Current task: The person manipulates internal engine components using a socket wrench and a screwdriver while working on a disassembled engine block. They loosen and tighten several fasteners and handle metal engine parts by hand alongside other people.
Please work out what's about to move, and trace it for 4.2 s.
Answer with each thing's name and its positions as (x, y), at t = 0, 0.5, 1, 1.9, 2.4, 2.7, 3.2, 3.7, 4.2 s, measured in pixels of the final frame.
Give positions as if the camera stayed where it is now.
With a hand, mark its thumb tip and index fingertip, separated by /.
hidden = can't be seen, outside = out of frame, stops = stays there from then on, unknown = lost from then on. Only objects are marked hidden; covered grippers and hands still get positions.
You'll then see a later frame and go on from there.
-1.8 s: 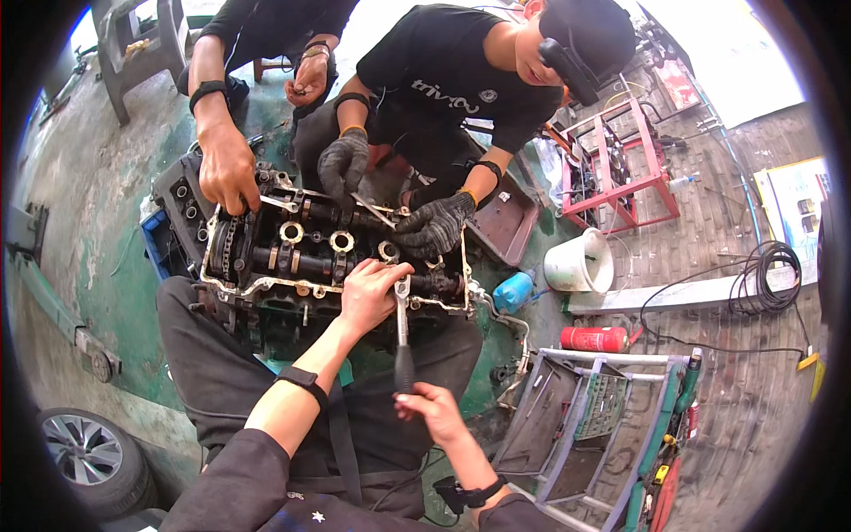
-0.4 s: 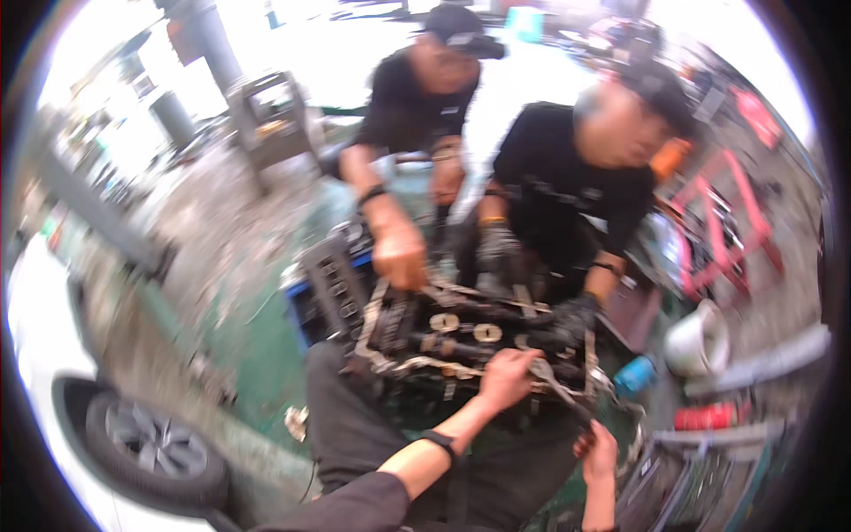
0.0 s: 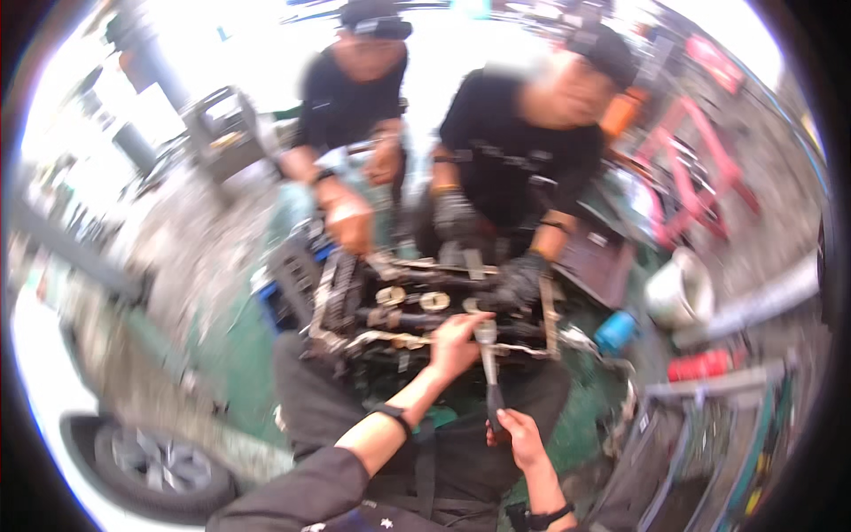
ratchet socket wrench with black handle: (491, 376) (508, 373) (526, 353) (512, 373) (522, 375) (459, 372) (549, 362) (468, 368) (546, 358)
left hand: (487, 331)/(488, 312) (487, 328)/(494, 312) (486, 334)/(491, 314) (500, 330)/(503, 312) (499, 334)/(505, 316) (489, 334)/(497, 319) (498, 333)/(504, 315) stops
right hand: (500, 410)/(489, 420) (515, 402)/(508, 414) (562, 365)/(552, 377) (513, 414)/(508, 416) (526, 408)/(518, 416) (426, 395)/(423, 406) (567, 392)/(562, 395) (445, 391)/(442, 399) (565, 380)/(560, 390)

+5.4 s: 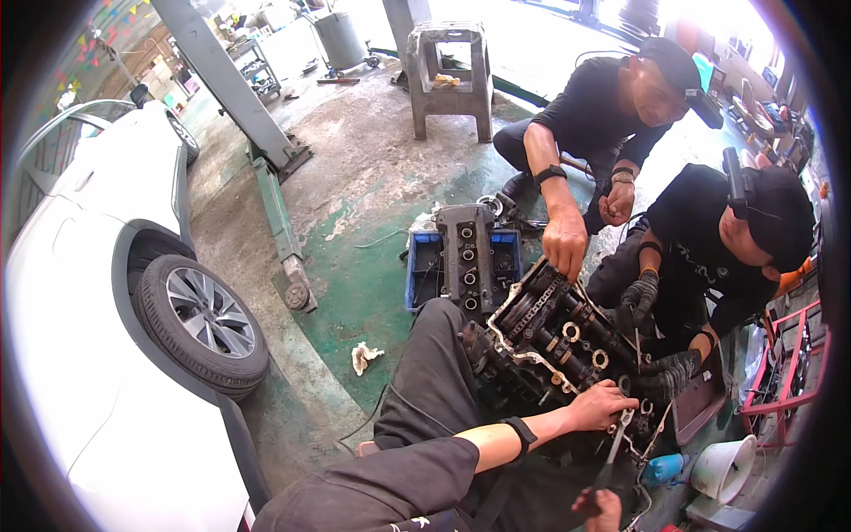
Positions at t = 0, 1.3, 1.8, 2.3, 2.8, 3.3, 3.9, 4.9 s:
ratchet socket wrench with black handle: (612, 458) (583, 431) (612, 456) (568, 432) (620, 453) (570, 431) (621, 454) (629, 450)
right hand: (599, 488)/(588, 489) (550, 445)/(541, 445) (610, 485)/(601, 487) (540, 448)/(528, 450) (620, 483)/(609, 486) (539, 446)/(527, 447) (624, 486)/(614, 485) (629, 484)/(620, 488)

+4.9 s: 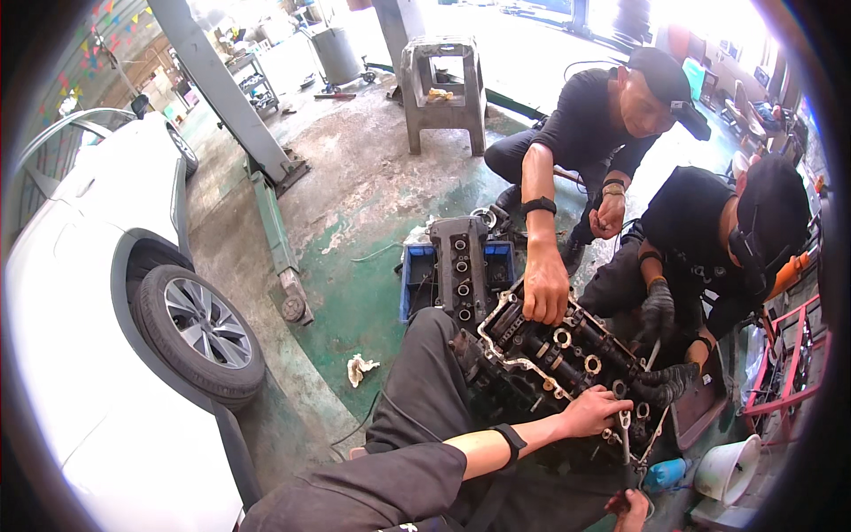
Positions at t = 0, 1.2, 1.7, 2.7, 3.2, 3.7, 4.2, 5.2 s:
ratchet socket wrench with black handle: (626, 458) (593, 459) (566, 448) (563, 447) (600, 465) (574, 455) (584, 459) (577, 454)
right hand: (627, 492)/(619, 495) (590, 491)/(575, 491) (518, 477)/(509, 480) (533, 463)/(516, 466) (599, 493)/(582, 496) (536, 475)/(528, 479) (553, 484)/(548, 491) (551, 475)/(549, 474)

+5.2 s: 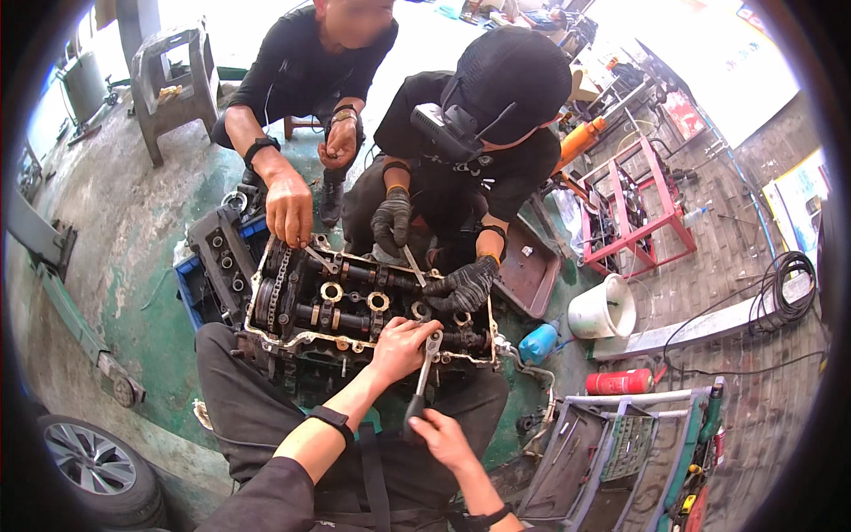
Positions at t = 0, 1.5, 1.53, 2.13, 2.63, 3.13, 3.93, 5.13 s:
ratchet socket wrench with black handle: (422, 386) (457, 372) (472, 372) (409, 376) (461, 377) (403, 381) (396, 381) (415, 385)
right hand: (411, 418)/(411, 415) (470, 408)/(468, 404) (483, 403)/(481, 399) (382, 408)/(378, 407) (479, 405)/(473, 403) (382, 417)/(377, 422) (374, 410)/(367, 420) (397, 422)/(396, 429)

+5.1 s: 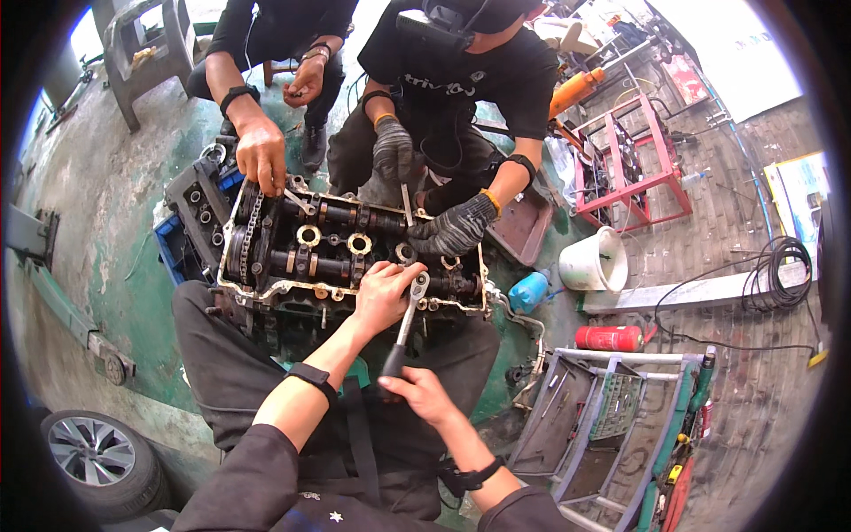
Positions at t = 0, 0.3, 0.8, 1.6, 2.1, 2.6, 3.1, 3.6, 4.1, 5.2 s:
ratchet socket wrench with black handle: (403, 335) (453, 321) (388, 330) (383, 329) (455, 324) (389, 332) (439, 334) (414, 336) (417, 336) (388, 328)
right hand: (384, 376)/(384, 383) (470, 354)/(465, 360) (353, 367)/(353, 379) (358, 365)/(361, 377) (466, 358)/(462, 360) (357, 369)/(355, 382) (442, 370)/(445, 376) (395, 382)/(398, 392) (408, 377)/(414, 384) (350, 370)/(353, 385)

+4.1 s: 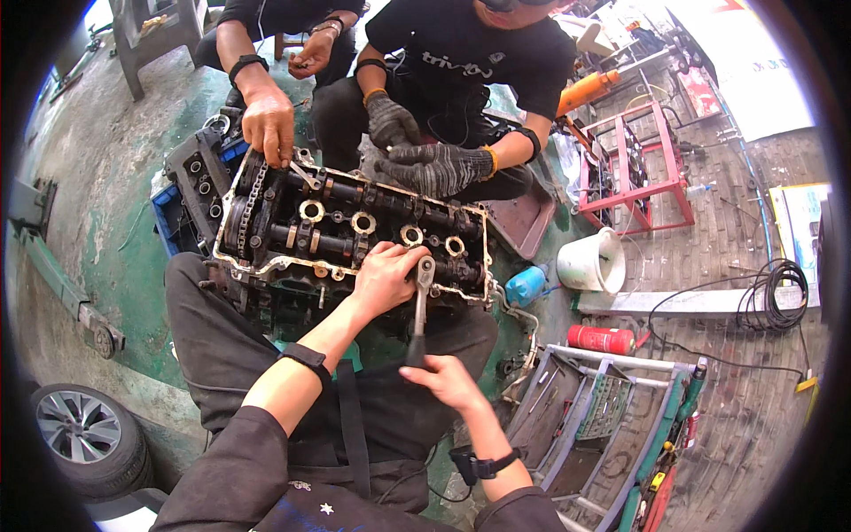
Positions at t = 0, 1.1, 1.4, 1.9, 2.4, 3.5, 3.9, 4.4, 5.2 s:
ratchet socket wrench with black handle: (419, 322) (391, 312) (451, 317) (403, 321) (465, 316) (416, 319) (425, 323) (434, 320) (456, 315)
right hand: (407, 364)/(412, 371) (349, 352)/(350, 369) (457, 357)/(456, 357) (361, 360)/(355, 374) (468, 349)/(471, 344) (388, 362)/(406, 355) (406, 368)/(426, 349) (421, 365)/(442, 357) (471, 354)/(475, 336)

